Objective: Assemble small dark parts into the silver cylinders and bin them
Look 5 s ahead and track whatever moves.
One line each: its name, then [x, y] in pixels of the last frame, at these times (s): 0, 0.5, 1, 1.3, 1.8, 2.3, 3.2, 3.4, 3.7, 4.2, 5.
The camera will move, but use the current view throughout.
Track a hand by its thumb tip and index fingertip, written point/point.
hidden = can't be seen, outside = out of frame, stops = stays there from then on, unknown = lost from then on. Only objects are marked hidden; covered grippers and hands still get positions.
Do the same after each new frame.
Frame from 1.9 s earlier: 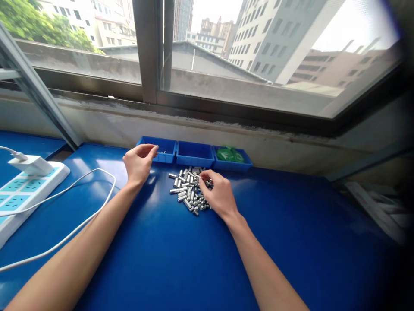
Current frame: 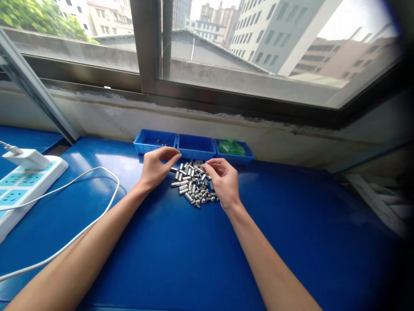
small silver cylinder: [180, 154] [159, 142] hidden hidden hidden hidden hidden hidden hidden hidden hidden
small silver cylinder: hidden hidden hidden hidden hidden hidden [201, 172] [199, 172] [174, 148] [165, 144] hidden
left hand: [180, 156]/[179, 153] [162, 143]/[161, 141] [188, 171]/[193, 169] [187, 172]/[192, 170] [187, 172]/[192, 171] [187, 172]/[192, 171] [200, 173]/[204, 167] [201, 174]/[203, 172] [176, 147]/[175, 147] [167, 143]/[167, 143] [190, 166]/[191, 166]
right hand: [204, 165]/[206, 164] [206, 170]/[205, 170] [209, 185]/[205, 182] [208, 185]/[202, 183] [209, 184]/[204, 185] [209, 186]/[204, 184] [202, 177]/[205, 169] [197, 176]/[205, 166] [201, 175]/[203, 167] [201, 185]/[197, 178] [201, 186]/[194, 179]

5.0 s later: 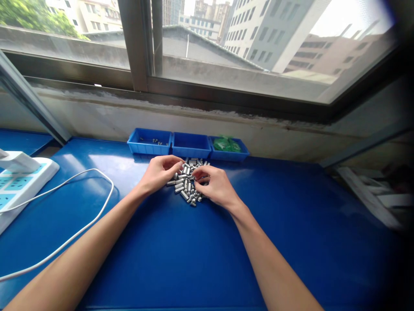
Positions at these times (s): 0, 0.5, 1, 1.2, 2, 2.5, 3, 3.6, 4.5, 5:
small silver cylinder: hidden [198, 165] [170, 148] [155, 139] hidden hidden hidden hidden hidden hidden
small silver cylinder: hidden hidden hidden hidden hidden hidden [193, 170] [165, 145] hidden hidden
left hand: [185, 164]/[186, 164] [194, 171]/[196, 161] [173, 150]/[171, 148] [155, 140]/[151, 136] [176, 153]/[177, 150] [178, 157]/[180, 153] [194, 173]/[193, 170] [167, 146]/[164, 145] [183, 157]/[183, 156] [183, 158]/[183, 158]
right hand: [197, 183]/[190, 177] [202, 166]/[210, 164] [200, 168]/[204, 169] [198, 175]/[196, 175] [198, 180]/[197, 180] [198, 177]/[199, 174] [196, 171]/[208, 165] [195, 174]/[194, 173] [197, 176]/[190, 172] [196, 177]/[189, 171]

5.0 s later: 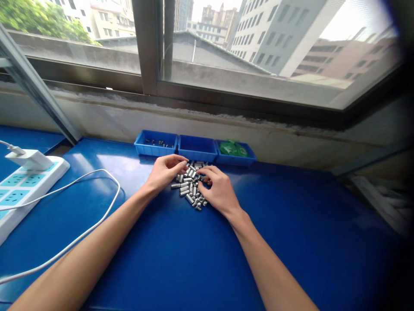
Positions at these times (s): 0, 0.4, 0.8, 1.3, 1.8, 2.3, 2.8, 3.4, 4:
small silver cylinder: hidden hidden hidden [202, 171] [199, 172] [189, 164] hidden hidden hidden
left hand: [189, 162]/[189, 161] [189, 162]/[189, 161] [188, 162]/[188, 160] [190, 163]/[190, 162] [200, 178]/[200, 172] [191, 168]/[192, 165] [189, 167]/[190, 165] [188, 168]/[190, 165] [200, 176]/[204, 170]
right hand: [202, 181]/[195, 174] [200, 180]/[194, 176] [201, 180]/[197, 181] [203, 170]/[205, 168] [203, 169]/[205, 168] [207, 168]/[207, 168] [201, 178]/[194, 175] [201, 181]/[193, 178] [199, 170]/[205, 159]

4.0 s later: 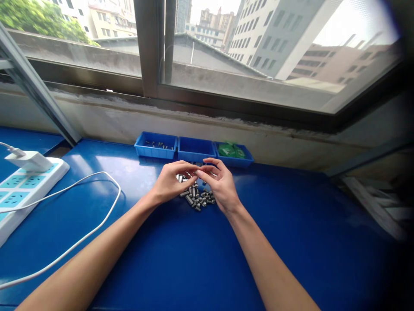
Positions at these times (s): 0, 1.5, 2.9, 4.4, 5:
small silver cylinder: hidden [201, 169] [163, 147] hidden hidden
small silver cylinder: hidden hidden hidden [199, 172] [159, 145]
left hand: [200, 177]/[203, 171] [191, 168]/[194, 162] [164, 147]/[160, 146] [196, 173]/[194, 171] [164, 148]/[158, 141]
right hand: [199, 171]/[204, 160] [203, 168]/[207, 164] [197, 182]/[193, 181] [201, 171]/[203, 171] [198, 180]/[196, 178]

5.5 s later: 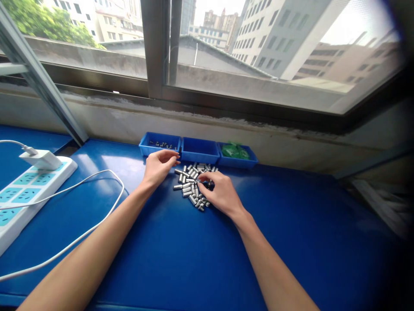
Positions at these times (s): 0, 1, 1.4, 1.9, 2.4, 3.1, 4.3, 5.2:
small silver cylinder: hidden hidden [204, 173] [202, 171] [185, 160] hidden hidden hidden
small silver cylinder: hidden hidden hidden hidden hidden hidden [203, 175] [164, 146]
left hand: [179, 157]/[180, 155] [184, 162]/[186, 160] [190, 166]/[191, 164] [205, 175]/[204, 171] [188, 161]/[186, 160] [173, 150]/[172, 142] [203, 180]/[206, 173] [165, 146]/[163, 145]
right hand: [202, 183]/[198, 180] [204, 191]/[196, 184] [204, 175]/[205, 173] [206, 171]/[211, 167] [203, 174]/[206, 168] [201, 189]/[195, 182] [205, 175]/[209, 163] [205, 187]/[199, 183]

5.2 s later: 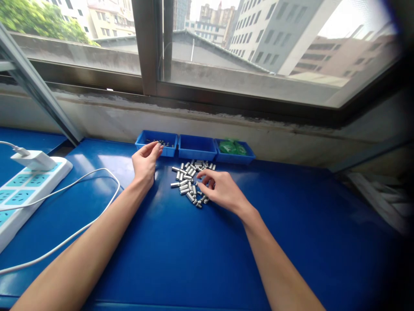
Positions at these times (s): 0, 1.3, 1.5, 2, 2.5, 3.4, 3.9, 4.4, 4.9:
small silver cylinder: hidden hidden hidden [200, 171] [185, 157] hidden hidden hidden hidden
pile of silver cylinders: [193, 183] [193, 183] [193, 183] [193, 183] [193, 183] [193, 183] [193, 183] [193, 183] [202, 187]
left hand: [161, 144]/[159, 142] [185, 158]/[188, 156] [188, 162]/[191, 159] [199, 178]/[202, 170] [188, 159]/[187, 158] [174, 150]/[175, 148] [188, 168]/[194, 166] [195, 177]/[201, 174] [205, 220]/[213, 175]
right hand: [202, 184]/[196, 180] [203, 184]/[194, 180] [202, 183]/[194, 179] [201, 172]/[213, 165] [200, 170]/[206, 164] [206, 173]/[208, 173] [210, 197]/[202, 187] [207, 191]/[197, 186] [209, 197]/[204, 189]

